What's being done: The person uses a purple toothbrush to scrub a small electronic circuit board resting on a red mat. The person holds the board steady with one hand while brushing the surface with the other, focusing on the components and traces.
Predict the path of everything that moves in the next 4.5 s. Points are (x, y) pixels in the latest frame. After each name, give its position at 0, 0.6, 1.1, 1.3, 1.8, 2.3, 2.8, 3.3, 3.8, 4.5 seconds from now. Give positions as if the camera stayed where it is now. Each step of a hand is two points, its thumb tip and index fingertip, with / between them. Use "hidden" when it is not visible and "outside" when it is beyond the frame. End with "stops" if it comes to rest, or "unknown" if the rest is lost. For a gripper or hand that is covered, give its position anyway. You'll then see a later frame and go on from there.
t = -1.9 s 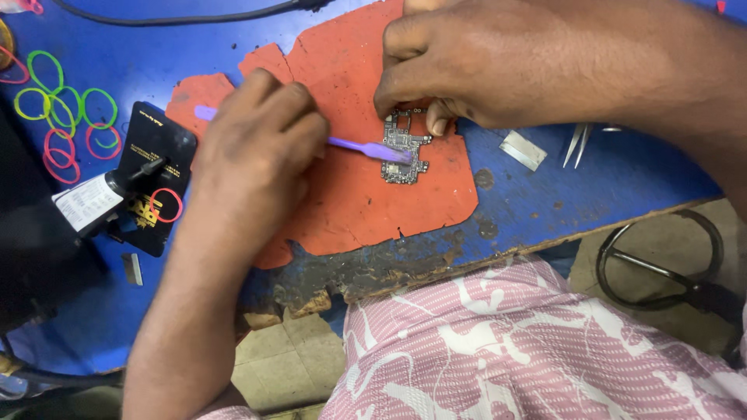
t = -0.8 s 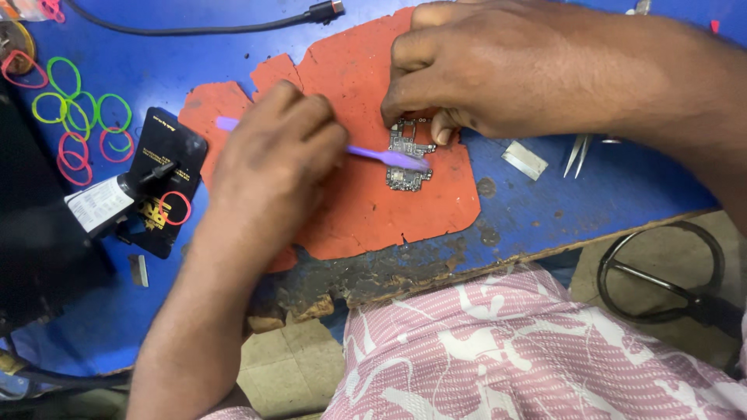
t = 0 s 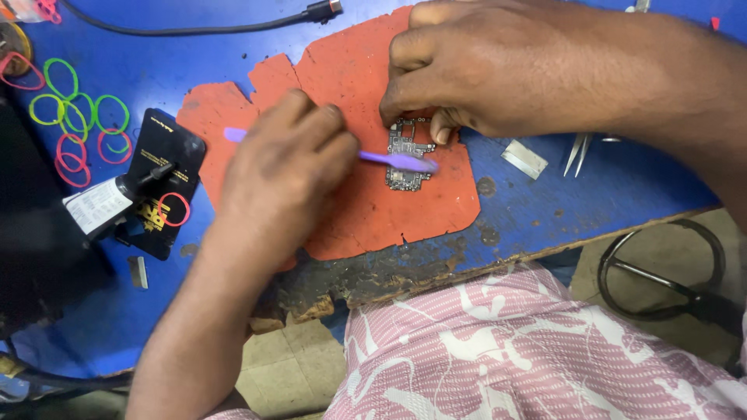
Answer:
purple toothbrush: (350, 154) (345, 147) (347, 145) (353, 150) (330, 137) (355, 154) (325, 139) (299, 156) (342, 229) (429, 3)
small circuit board: (410, 154) (408, 153) (411, 155) (409, 153) (413, 152) (410, 153) (410, 152) (410, 159) (417, 173) (411, 167)
left hand: (335, 167)/(344, 151) (332, 159)/(336, 147) (324, 164)/(336, 145) (339, 163)/(343, 150) (308, 161)/(314, 145) (339, 166)/(343, 162) (303, 161)/(309, 145) (291, 148)/(284, 141) (380, 216)/(357, 215) (406, 213)/(405, 124)
right hand: (439, 139)/(399, 121) (454, 123)/(408, 125) (444, 135)/(408, 126) (451, 125)/(412, 120) (451, 125)/(410, 122) (445, 131)/(404, 122) (440, 132)/(406, 121) (441, 161)/(399, 124) (392, 223)/(356, 182) (427, 37)/outside

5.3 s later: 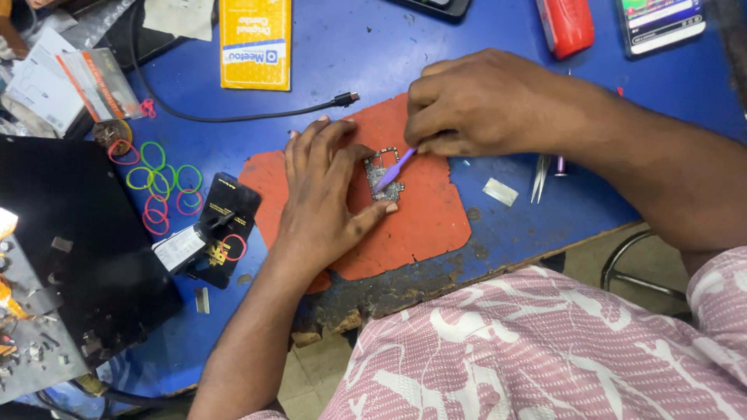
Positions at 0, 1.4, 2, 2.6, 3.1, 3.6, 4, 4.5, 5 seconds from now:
purple toothbrush: (423, 140) (417, 143) (422, 134) (415, 151) (418, 160) (422, 148) (416, 164) (418, 152) (421, 142)
small circuit board: (385, 176) (393, 190) stops
left hand: (392, 210)/(368, 153) (396, 225)/(384, 169) stops
right hand: (432, 156)/(416, 143) (443, 150)/(415, 140) (438, 160)/(416, 155) (429, 173)/(412, 166) (438, 188)/(418, 185) (448, 159)/(421, 152) (432, 191)/(426, 185) (437, 175)/(413, 168) (441, 165)/(415, 158)

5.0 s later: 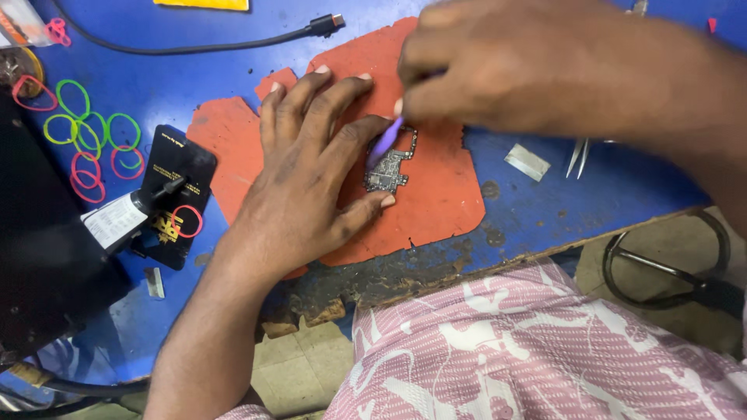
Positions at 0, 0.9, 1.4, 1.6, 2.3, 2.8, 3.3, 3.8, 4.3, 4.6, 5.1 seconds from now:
purple toothbrush: (425, 89) (426, 96) (413, 127) (421, 107) (421, 119) (422, 104) (429, 84) (422, 125) (426, 93) (428, 95) (435, 97)
right hand: (452, 123)/(415, 112) (463, 121)/(426, 108) (436, 164)/(406, 159) (442, 147)/(407, 133) (442, 161)/(412, 147) (446, 147)/(409, 133) (461, 109)/(421, 96) (440, 166)/(407, 154) (454, 134)/(422, 123) (454, 136)/(426, 128) (471, 135)/(438, 124)

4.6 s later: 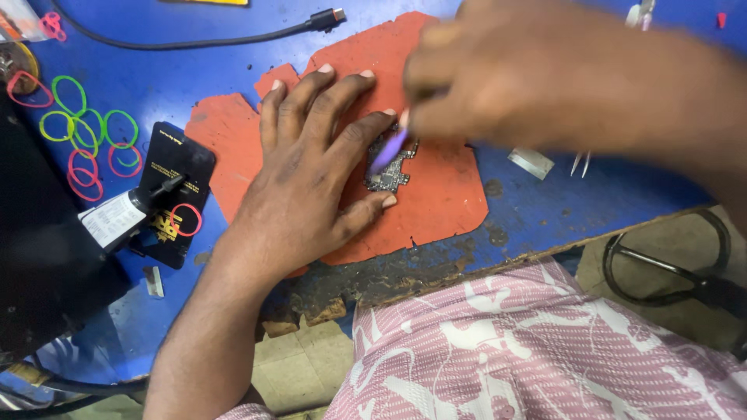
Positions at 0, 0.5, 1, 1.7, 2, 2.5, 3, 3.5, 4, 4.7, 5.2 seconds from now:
purple toothbrush: (432, 93) (439, 95) (434, 117) (439, 110) (432, 110) (428, 120) (438, 84) (432, 117) (431, 99) (428, 133) (446, 79)
right hand: (458, 135)/(429, 126) (475, 135)/(442, 123) (456, 157)/(416, 146) (465, 145)/(429, 133) (458, 149)/(416, 134) (443, 160)/(419, 146) (469, 106)/(426, 94) (452, 156)/(414, 141) (455, 138)/(418, 129) (450, 177)/(422, 162) (475, 118)/(430, 96)

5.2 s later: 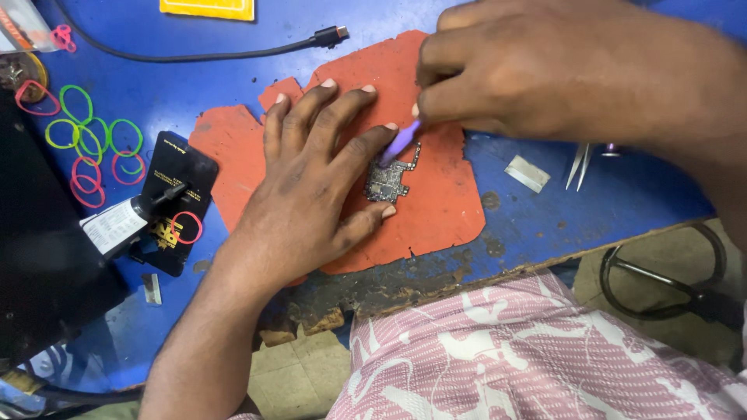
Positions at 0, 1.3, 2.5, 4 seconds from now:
purple toothbrush: (446, 93) (436, 125) (431, 128) (428, 105)
right hand: (474, 131)/(430, 109) (455, 170)/(424, 160) (449, 171)/(414, 164) (455, 98)/(431, 106)

